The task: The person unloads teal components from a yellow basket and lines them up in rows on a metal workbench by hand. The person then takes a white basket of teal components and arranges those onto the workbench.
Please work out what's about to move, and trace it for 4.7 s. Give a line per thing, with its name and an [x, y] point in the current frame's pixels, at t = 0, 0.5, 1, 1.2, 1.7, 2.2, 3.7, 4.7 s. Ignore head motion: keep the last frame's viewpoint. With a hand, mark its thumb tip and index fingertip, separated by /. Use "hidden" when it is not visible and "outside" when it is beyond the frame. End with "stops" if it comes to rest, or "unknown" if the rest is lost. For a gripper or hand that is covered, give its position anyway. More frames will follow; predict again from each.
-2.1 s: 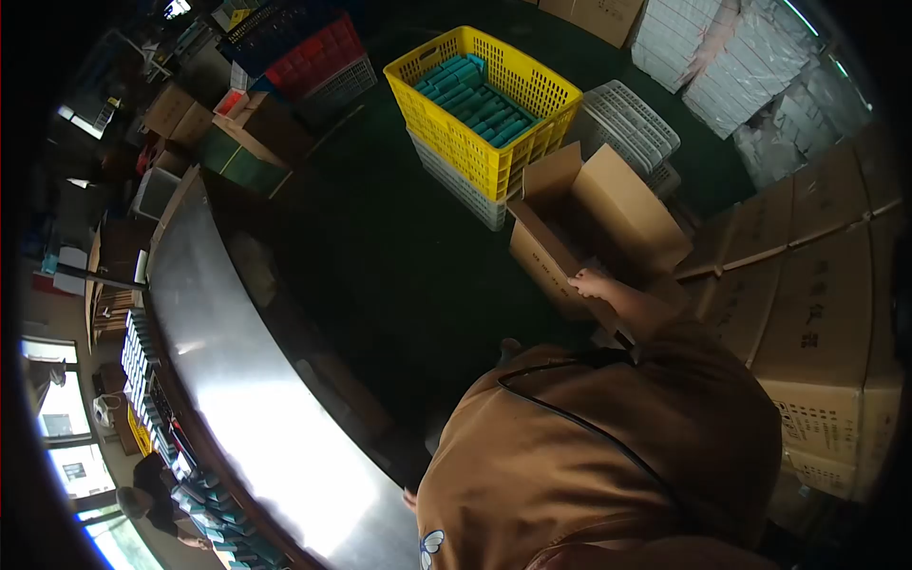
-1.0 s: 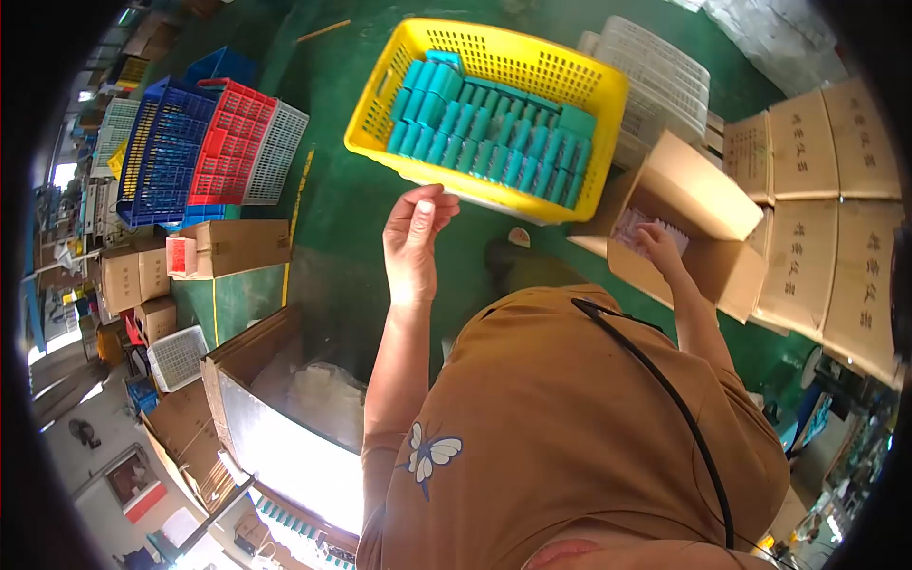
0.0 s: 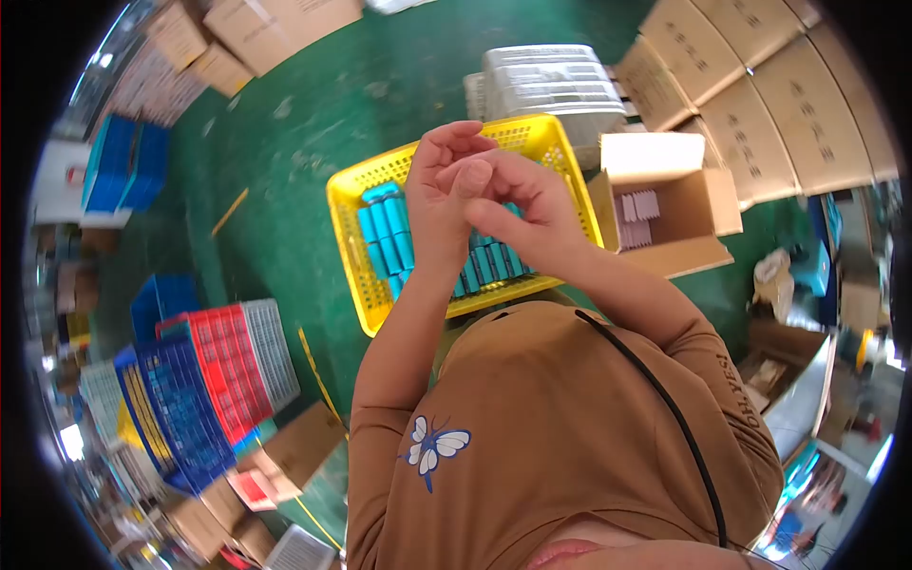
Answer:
yellow plastic basket: [463, 235] [467, 227] [463, 240] [464, 237] [464, 290] [515, 347] [620, 358] [657, 362]
left hand: [483, 161]/[473, 129] [381, 246]/[364, 243] [362, 269]/[355, 272] [357, 265]/[359, 264] [349, 267]/[357, 261] [452, 278]/[454, 272] [667, 291]/[663, 286] [706, 315]/[702, 308]
right hand: [476, 207]/[465, 196] [583, 225]/[585, 216] [564, 190]/[567, 193] [565, 188]/[568, 194] [585, 317]/[579, 323] [576, 440]/[571, 443] [592, 442]/[588, 442] [611, 427]/[607, 426]

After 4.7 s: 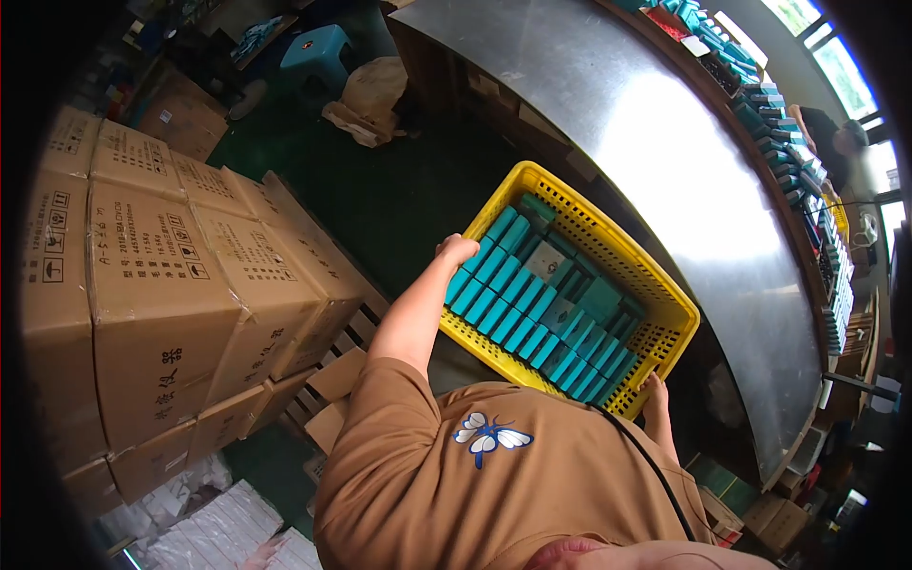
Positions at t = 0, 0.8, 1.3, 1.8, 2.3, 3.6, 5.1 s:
yellow plastic basket: [563, 292] [466, 216] [402, 199] stops
row of teal components: hidden hidden hidden [405, 182] [402, 178] [416, 185] outside
left hand: [473, 249]/[465, 243] [366, 197]/[366, 204] [337, 234]/[338, 235] [346, 236]/[329, 244] [373, 203]/[353, 202] [392, 194]/[372, 205] outside
right hand: [650, 371]/[648, 373] [565, 206]/[560, 213] [451, 133]/[451, 139] [448, 124]/[457, 127] [434, 147]/[434, 133] [432, 162]/[449, 149] [570, 1]/[593, 1]

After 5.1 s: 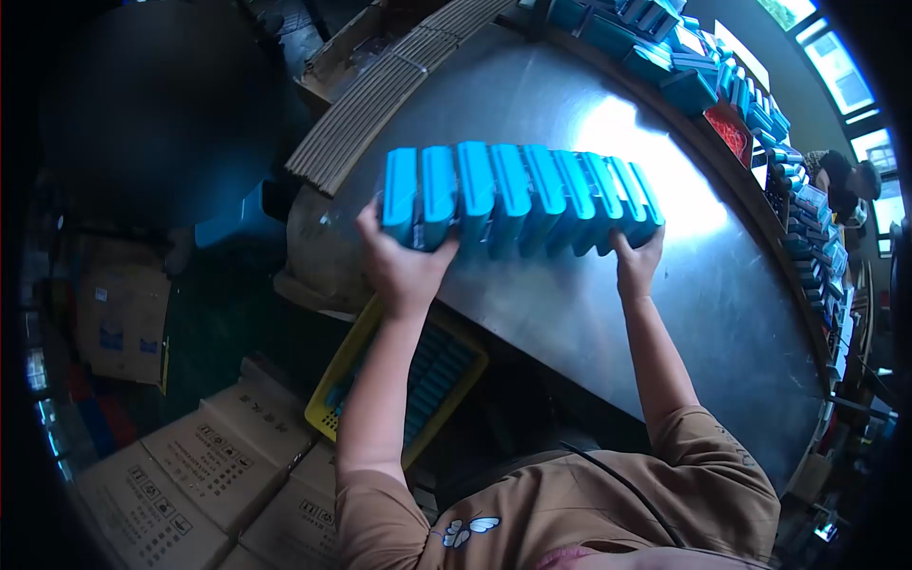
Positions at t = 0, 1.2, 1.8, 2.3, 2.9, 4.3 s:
row of teal components: [524, 197] [632, 145] stops
teal component with grey face: [369, 380] [369, 380] [368, 382] [381, 406] hidden hidden
teal component: [394, 340] [394, 340] [390, 341] [389, 395] hidden hidden
teal component: [337, 392] [337, 392] [337, 392] [337, 392] [378, 381] hidden
left hand: [457, 229]/[386, 198] [405, 425]/[396, 424] [373, 377]/[351, 365] [362, 408]/[345, 398] [369, 398]/[369, 388] [372, 414]/[357, 417]
right hand: [612, 228]/[641, 209] [416, 386]/[408, 374] [392, 344]/[374, 334] [378, 404]/[386, 384] [387, 368]/[391, 365] [390, 370]/[404, 357]

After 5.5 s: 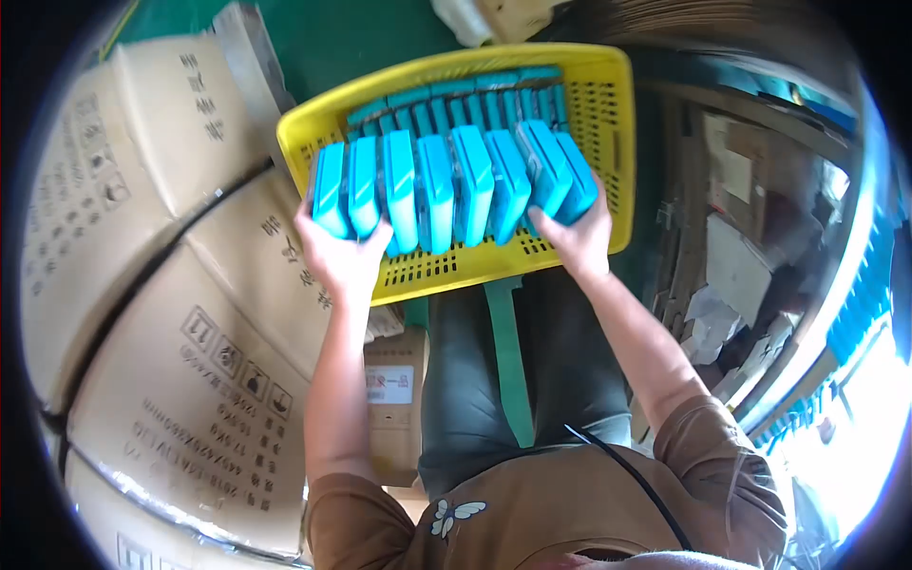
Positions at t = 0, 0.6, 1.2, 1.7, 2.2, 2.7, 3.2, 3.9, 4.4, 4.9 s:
yellow plastic basket: [459, 164] [459, 164] [459, 164] [481, 174] [504, 234] [528, 310] stops
row of teal components: [449, 185] [873, 310] [852, 301] stops
row of teal components: hidden hidden hidden [516, 191] [516, 191] [516, 191] [531, 304] [535, 309] [540, 322] [585, 463]
right hand: [532, 211]/[584, 168] [846, 398]/[851, 392] [805, 364]/[821, 367] [808, 357]/[812, 349] [812, 367]/[812, 362] [627, 384]/[640, 368] [581, 332]/[600, 316] [578, 323]/[599, 312] [588, 341]/[606, 326] [666, 495]/[704, 473]

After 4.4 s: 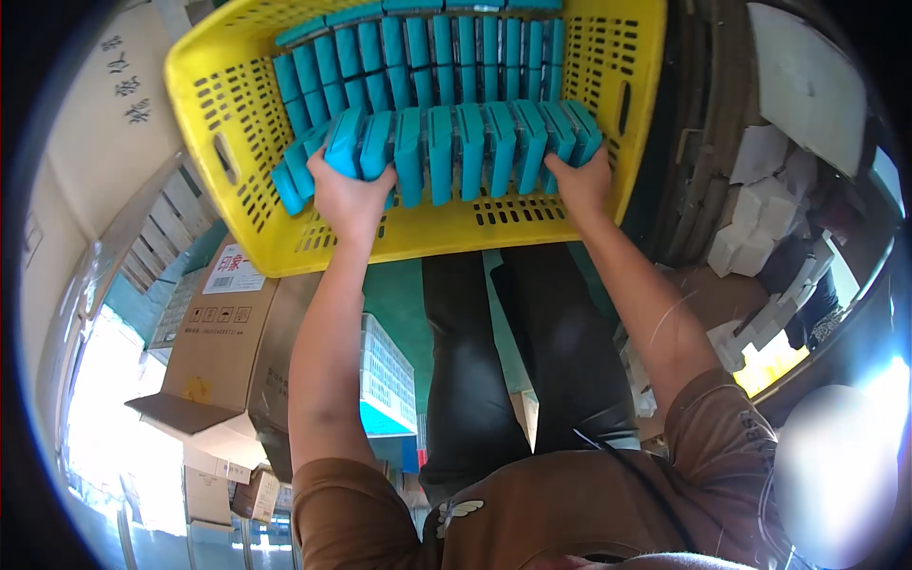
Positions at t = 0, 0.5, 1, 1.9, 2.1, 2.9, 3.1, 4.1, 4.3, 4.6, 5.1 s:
row of teal components: [459, 147] [263, 521] [886, 340] hidden hidden hidden hidden hidden hidden hidden hidden
teal component: hidden hidden hidden [301, 28] [301, 28] [301, 28] [301, 28] [312, 30] [333, 30] [423, 127] [446, 141]

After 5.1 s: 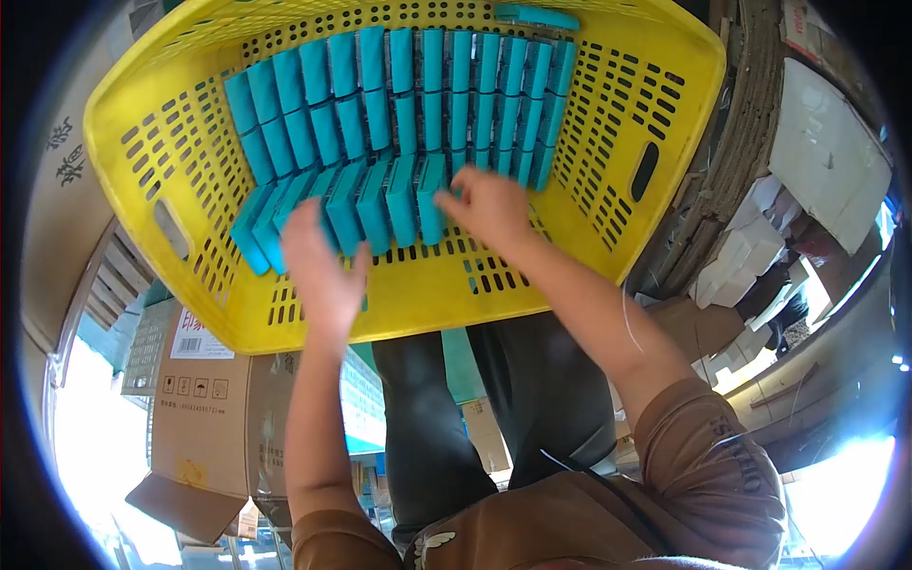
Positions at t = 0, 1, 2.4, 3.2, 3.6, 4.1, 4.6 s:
row of teal components: [349, 207] [362, 210] hidden outside [748, 535] hidden hidden
left hand: [356, 246]/[315, 201] [294, 241]/[247, 229] unknown
right hand: [457, 190]/[468, 173] [456, 203]/[485, 190] unknown

